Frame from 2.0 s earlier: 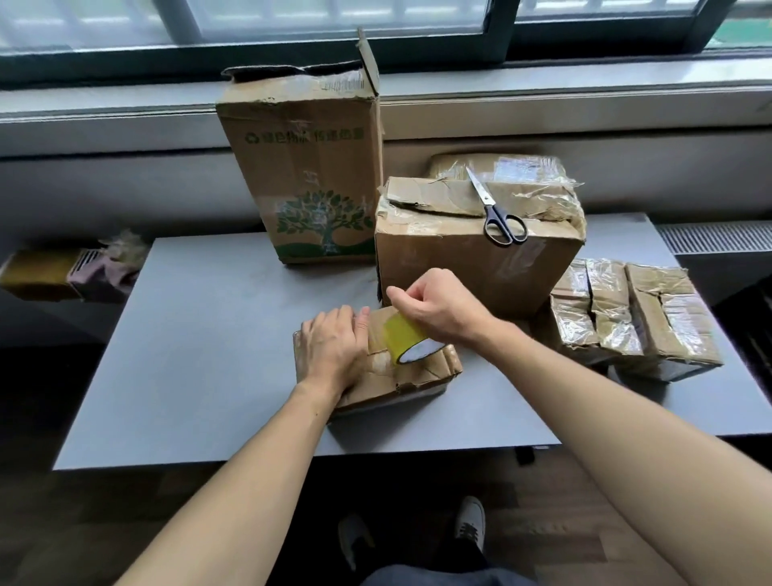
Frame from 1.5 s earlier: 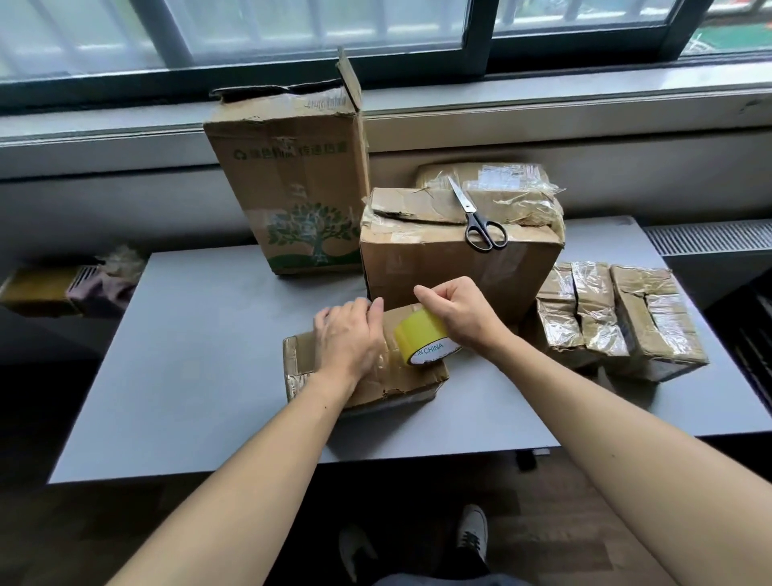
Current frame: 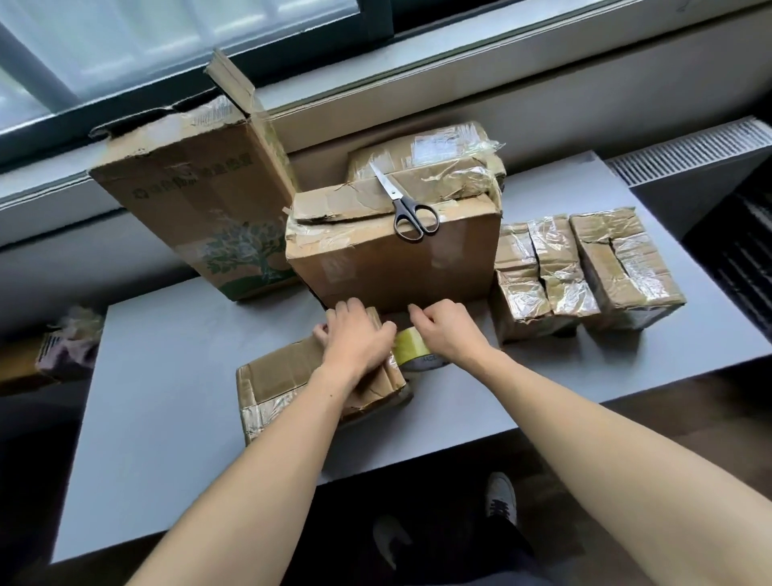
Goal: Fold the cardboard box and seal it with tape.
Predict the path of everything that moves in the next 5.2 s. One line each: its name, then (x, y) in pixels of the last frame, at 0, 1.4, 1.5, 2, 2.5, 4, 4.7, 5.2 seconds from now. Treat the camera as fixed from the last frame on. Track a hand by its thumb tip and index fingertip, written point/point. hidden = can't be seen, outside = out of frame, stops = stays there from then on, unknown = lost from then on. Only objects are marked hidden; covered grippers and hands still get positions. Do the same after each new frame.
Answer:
small cardboard box with white label: (316, 381) (302, 374) (305, 373) (303, 380) (303, 382) (344, 359) (351, 382) (357, 372)
yellowish roll of packing tape: (419, 349) (274, 330) (287, 328) (289, 329) (325, 308) (336, 303) (287, 352) (351, 343)
left hand: (385, 319)/(362, 313) (209, 336)/(224, 343) (210, 333)/(225, 342) (251, 300)/(266, 321) (260, 309)/(270, 334) (309, 377)/(292, 306) (261, 332)/(275, 343) (269, 336)/(281, 349)
right hand: (411, 303)/(431, 340) (208, 296)/(252, 311) (226, 293)/(266, 308) (245, 287)/(290, 314) (282, 257)/(308, 284) (309, 252)/(327, 280) (248, 314)/(291, 340) (295, 317)/(332, 334)

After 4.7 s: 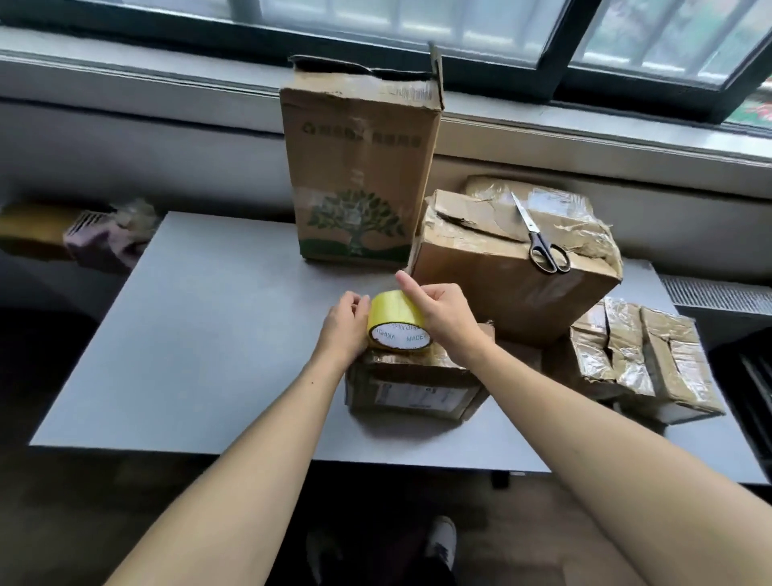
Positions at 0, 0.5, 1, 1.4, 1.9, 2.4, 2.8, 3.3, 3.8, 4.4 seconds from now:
small cardboard box with white label: (414, 375) (417, 367) (420, 374) (420, 371) (424, 371) (419, 364) (417, 366) (396, 379) (405, 395) (405, 395)
yellowish roll of packing tape: (399, 323) (462, 337) (450, 341) (488, 330) (503, 336) (528, 341) (493, 368) (475, 365) stops
black-handled scissors: (538, 242) (538, 242) (538, 242) (538, 242) (538, 242) (538, 242) (538, 242) (538, 242) (512, 258) (529, 353)
left hand: (366, 295)/(366, 310) (368, 301)/(367, 318) (421, 296)/(410, 308) (423, 297)/(400, 319) (478, 292)/(461, 318) (469, 293)/(446, 318) (494, 306)/(479, 321) (493, 336)/(465, 334) (533, 237)/(526, 247) (531, 306)/(523, 324)
right hand: (395, 274)/(417, 313) (429, 294)/(462, 322) (439, 294)/(465, 329) (481, 276)/(510, 311) (515, 284)/(539, 321) (546, 297)/(577, 332) (512, 331)/(525, 367) (558, 275)/(529, 292) (533, 284)/(526, 281) (530, 355)/(511, 350)

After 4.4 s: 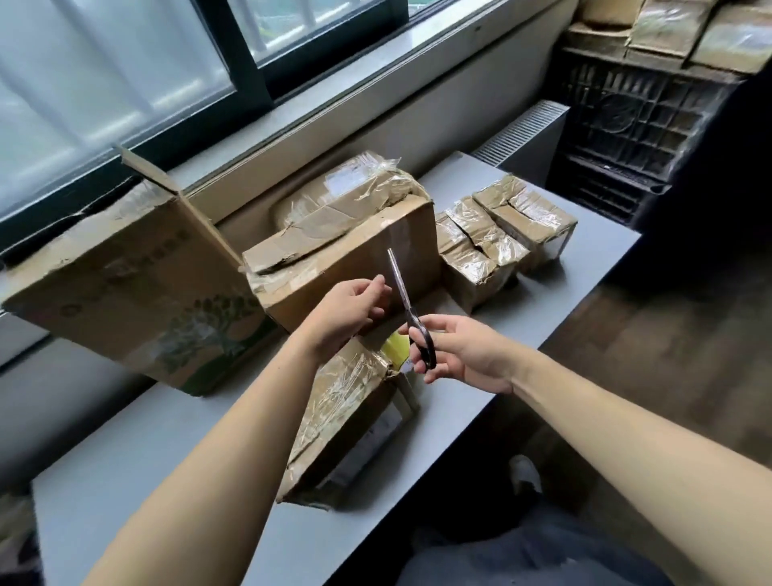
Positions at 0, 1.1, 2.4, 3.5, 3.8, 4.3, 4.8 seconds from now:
small cardboard box with white label: (347, 423) (347, 423) (347, 423) (347, 423) (347, 423) (377, 425) (361, 414)
yellowish roll of packing tape: (397, 349) (405, 305) (403, 300) (432, 312) stops
black-handled scissors: (414, 320) (465, 340) (435, 338) (458, 340) (458, 334) (471, 332) (471, 332)
left hand: (387, 281)/(397, 297) (400, 301)/(404, 311) (399, 292)/(402, 293) (431, 314)/(436, 311) (421, 296)/(424, 299) (346, 342)/(341, 334) (310, 394)/(261, 405)
right hand: (409, 329)/(400, 332) (472, 348)/(482, 356) (433, 339)/(441, 348) (484, 335)/(480, 331) (470, 317)/(462, 318) (376, 354)/(389, 352) (376, 341)/(395, 348)

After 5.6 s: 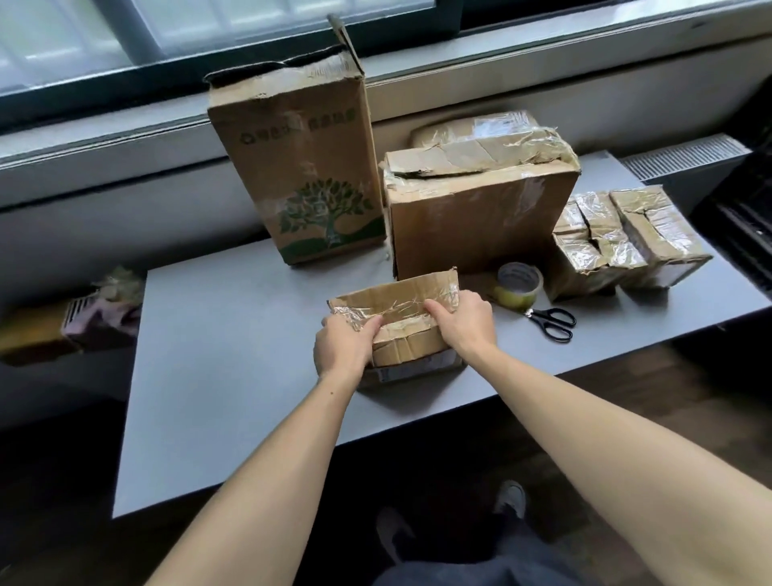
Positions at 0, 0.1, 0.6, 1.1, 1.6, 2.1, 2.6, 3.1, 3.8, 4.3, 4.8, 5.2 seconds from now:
small cardboard box with white label: (399, 329) (400, 328) (404, 328) (403, 306) (398, 293) (398, 304) (409, 300) (351, 286) (332, 335) (322, 325) (299, 277) (284, 268)
left hand: (376, 314)/(344, 328) (361, 310)/(345, 332) (355, 302)/(346, 335) (350, 273)/(340, 304) (400, 275)/(378, 289) (400, 256)/(366, 281) (386, 265)/(368, 306) (333, 275)/(344, 259) (281, 310)/(258, 312) (312, 335)/(258, 340) (292, 297)/(236, 292) (263, 275)/(218, 263)
right hand: (425, 297)/(448, 309) (443, 285)/(451, 308) (444, 280)/(456, 301) (455, 283)/(458, 283) (394, 320)/(407, 225) (416, 324)/(421, 249) (446, 254)/(434, 279) (425, 281)/(412, 293) (355, 318)/(385, 280) (328, 338)/(372, 281) (328, 296)/(352, 238) (302, 265)/(310, 236)

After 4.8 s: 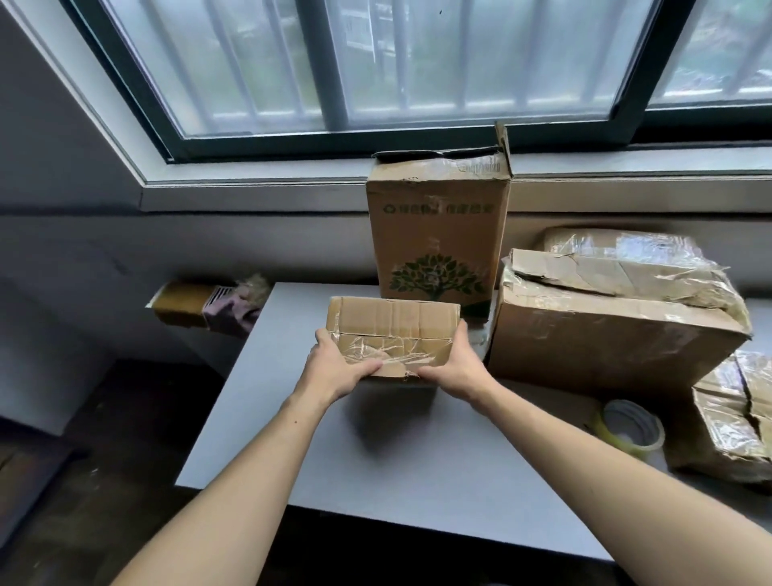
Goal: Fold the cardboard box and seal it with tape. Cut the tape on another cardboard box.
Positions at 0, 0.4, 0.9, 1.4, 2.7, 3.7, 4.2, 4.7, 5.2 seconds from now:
small cardboard box with white label: (392, 338) (382, 325) (312, 357) (317, 324) (323, 277) stops
wide cardboard box with torn tape: (615, 324) (615, 324) (615, 324) (615, 324) (615, 324) (569, 336) (476, 363) (480, 375) (497, 374)
left hand: (379, 359)/(335, 336) (362, 330)/(330, 307) (285, 298)/(275, 311) (276, 322)/(276, 297) (423, 296)/(430, 301) (550, 336)/(550, 263) (440, 366)/(438, 295) (458, 373)/(436, 299) (482, 351)/(455, 300)
right hand: (412, 368)/(453, 319) (398, 331)/(415, 305) (348, 310)/(343, 306) (331, 334)/(355, 309) (449, 295)/(440, 299) (619, 308)/(621, 298) (551, 313)/(546, 304) (618, 318)/(609, 333) (673, 315)/(655, 319)

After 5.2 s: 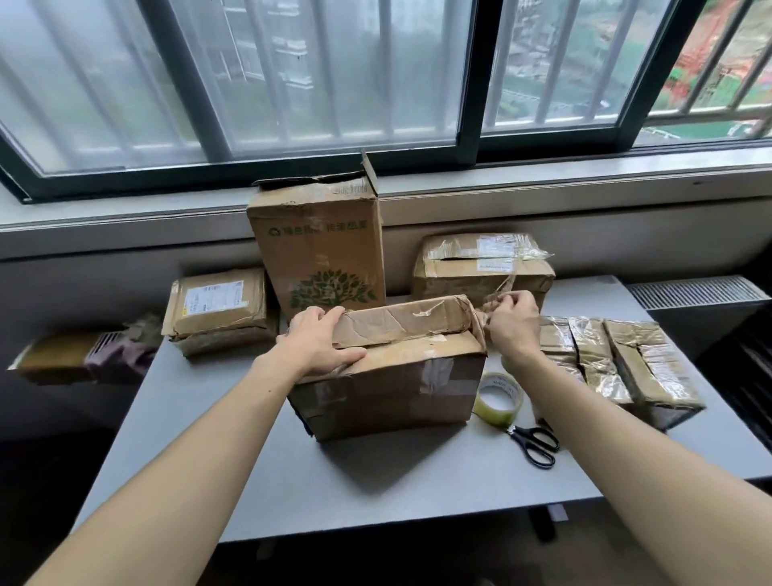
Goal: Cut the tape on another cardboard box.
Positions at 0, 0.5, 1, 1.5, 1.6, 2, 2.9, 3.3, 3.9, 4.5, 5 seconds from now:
black-handled scissors: (526, 440) (526, 440) (526, 440) (526, 440) (526, 440) (526, 440) (511, 431) (509, 434) (497, 454) (493, 420) (455, 403)
wide cardboard box with torn tape: (388, 369) (382, 373) (392, 379) (395, 375) (401, 374) (387, 388) (400, 394) stops
left hand: (365, 349)/(341, 308) (503, 343)/(480, 295) (490, 358)/(482, 310) (488, 363)/(475, 316) (493, 359)/(471, 314) (483, 368)/(458, 342) (502, 353)/(499, 347) (500, 342)/(481, 340) (476, 339)/(476, 341) (476, 334)/(469, 337) (483, 342)/(475, 341)
right hand: (505, 295)/(494, 300) (510, 317)/(493, 316) (512, 332)/(498, 325) (534, 362)/(527, 354) (534, 360)/(529, 357) (528, 330)/(518, 334) (536, 422)/(529, 421) (541, 445)/(537, 425) (526, 465)/(520, 447) (493, 425)/(501, 431) (460, 409)/(468, 420)

